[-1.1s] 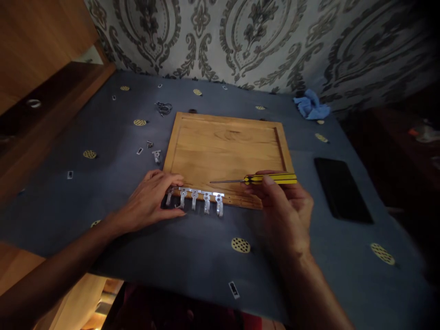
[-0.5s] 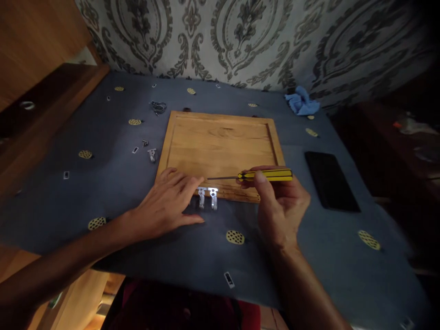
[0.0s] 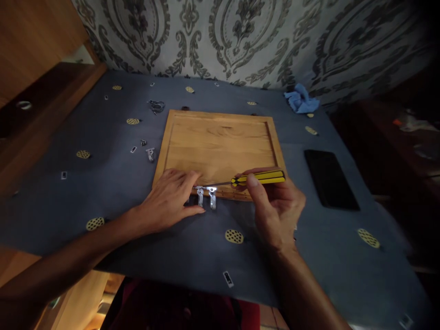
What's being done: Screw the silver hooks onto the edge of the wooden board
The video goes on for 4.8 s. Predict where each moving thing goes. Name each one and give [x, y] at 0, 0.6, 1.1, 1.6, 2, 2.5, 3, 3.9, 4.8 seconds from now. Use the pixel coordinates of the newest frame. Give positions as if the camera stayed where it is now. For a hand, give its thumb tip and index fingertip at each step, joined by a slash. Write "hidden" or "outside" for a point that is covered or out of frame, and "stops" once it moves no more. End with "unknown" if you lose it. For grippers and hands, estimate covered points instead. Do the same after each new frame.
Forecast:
yellow-handled screwdriver: [250, 180] [244, 182] [259, 175] [258, 175] [256, 173] [252, 170] [247, 169] stops
left hand: [202, 208]/[201, 180] [203, 207]/[200, 181] [199, 214]/[198, 174] [191, 205]/[198, 176] [192, 209]/[197, 176] [173, 171]/[173, 156] [182, 194]/[182, 168] [176, 203]/[187, 178] [152, 158]/[153, 144]
right hand: [246, 175]/[243, 177] [238, 177]/[237, 180] [255, 168]/[254, 172] [255, 168]/[253, 172] [253, 167]/[253, 169] [253, 164]/[251, 166] [246, 164]/[247, 164] stops

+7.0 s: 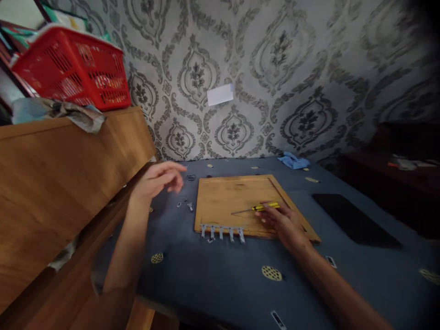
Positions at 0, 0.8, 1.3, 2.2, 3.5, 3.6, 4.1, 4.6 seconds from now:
left hand: [184, 174]/[184, 171] [188, 179]/[186, 175] [186, 184]/[185, 182] [186, 179]/[185, 176] [187, 183]/[187, 180] [188, 183]/[188, 181] [190, 181]/[190, 179] [193, 180]/[192, 178]

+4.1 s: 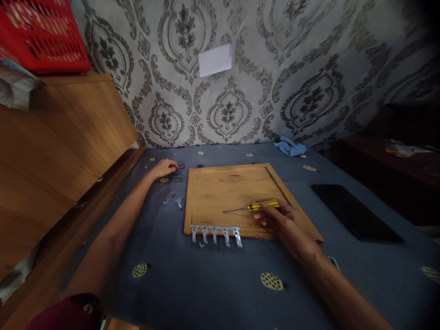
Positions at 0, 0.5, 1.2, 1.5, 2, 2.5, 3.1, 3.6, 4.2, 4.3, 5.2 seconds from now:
left hand: [178, 172]/[178, 169] [181, 170]/[181, 167] [183, 172]/[184, 168] [179, 169]/[178, 167] [171, 179]/[172, 180] [176, 173]/[175, 171] [176, 174]/[175, 171] [175, 168]/[174, 168] [177, 169]/[176, 165] [177, 169]/[176, 165] [167, 195]/[172, 194]

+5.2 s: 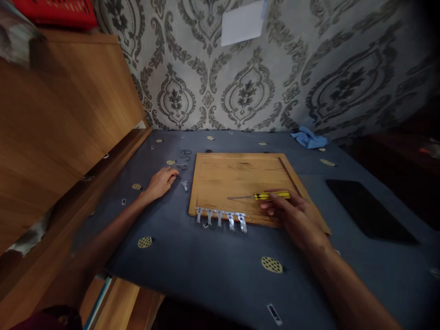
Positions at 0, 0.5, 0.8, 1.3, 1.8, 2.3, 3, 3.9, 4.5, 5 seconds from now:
yellow-handled screwdriver: [263, 196] [266, 196] [275, 192] [267, 195] [263, 193] [264, 195] [268, 196] stops
flat silver hook: [184, 185] [184, 185] [184, 185] [184, 185] [183, 188] [185, 189] [251, 230] [266, 235] [254, 227] [253, 224]
left hand: [173, 177]/[178, 176] [175, 177]/[178, 178] [174, 176]/[174, 178] [177, 176]/[177, 174] [187, 183]/[187, 183] [186, 184]/[185, 181] [263, 226]/[263, 227] [194, 173]/[193, 175] [196, 175]/[193, 177] [202, 176]/[197, 177]
right hand: [267, 192]/[266, 192] [269, 191]/[270, 192] [279, 188]/[283, 187] [269, 194]/[275, 192] [272, 194]/[271, 194] [271, 195]/[267, 194] [256, 238]/[251, 239] [271, 242]/[268, 250] [260, 235]/[256, 242] [258, 232]/[254, 239]

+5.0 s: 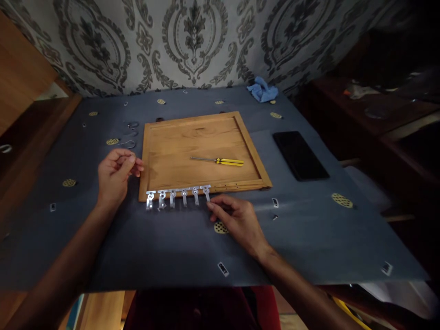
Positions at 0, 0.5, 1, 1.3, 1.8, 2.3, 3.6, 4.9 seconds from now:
left hand: [139, 155]/[135, 157] [193, 184]/[196, 191] [199, 190]/[200, 196] [201, 192]/[200, 197] [201, 192]/[206, 192] [199, 191]/[201, 193] [199, 191]/[202, 195] [199, 179]/[197, 178]
right hand: [207, 203]/[206, 209] [208, 203]/[205, 208] [207, 202]/[204, 207] [208, 203]/[205, 209] [221, 204]/[208, 199] stops

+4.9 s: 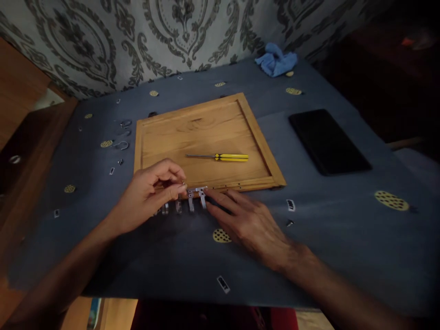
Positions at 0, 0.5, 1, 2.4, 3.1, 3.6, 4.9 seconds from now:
left hand: [186, 185]/[185, 184] [194, 183]/[193, 184] [202, 186]/[201, 190] [198, 189]/[197, 185] [204, 209]/[201, 177] [204, 208]/[199, 177] [205, 209]/[197, 173]
right hand: [220, 208]/[204, 205] [220, 207]/[205, 206] [218, 207]/[206, 208] [219, 208]/[203, 206] [217, 208]/[203, 207] [223, 206]/[201, 202] [201, 191]/[196, 196]

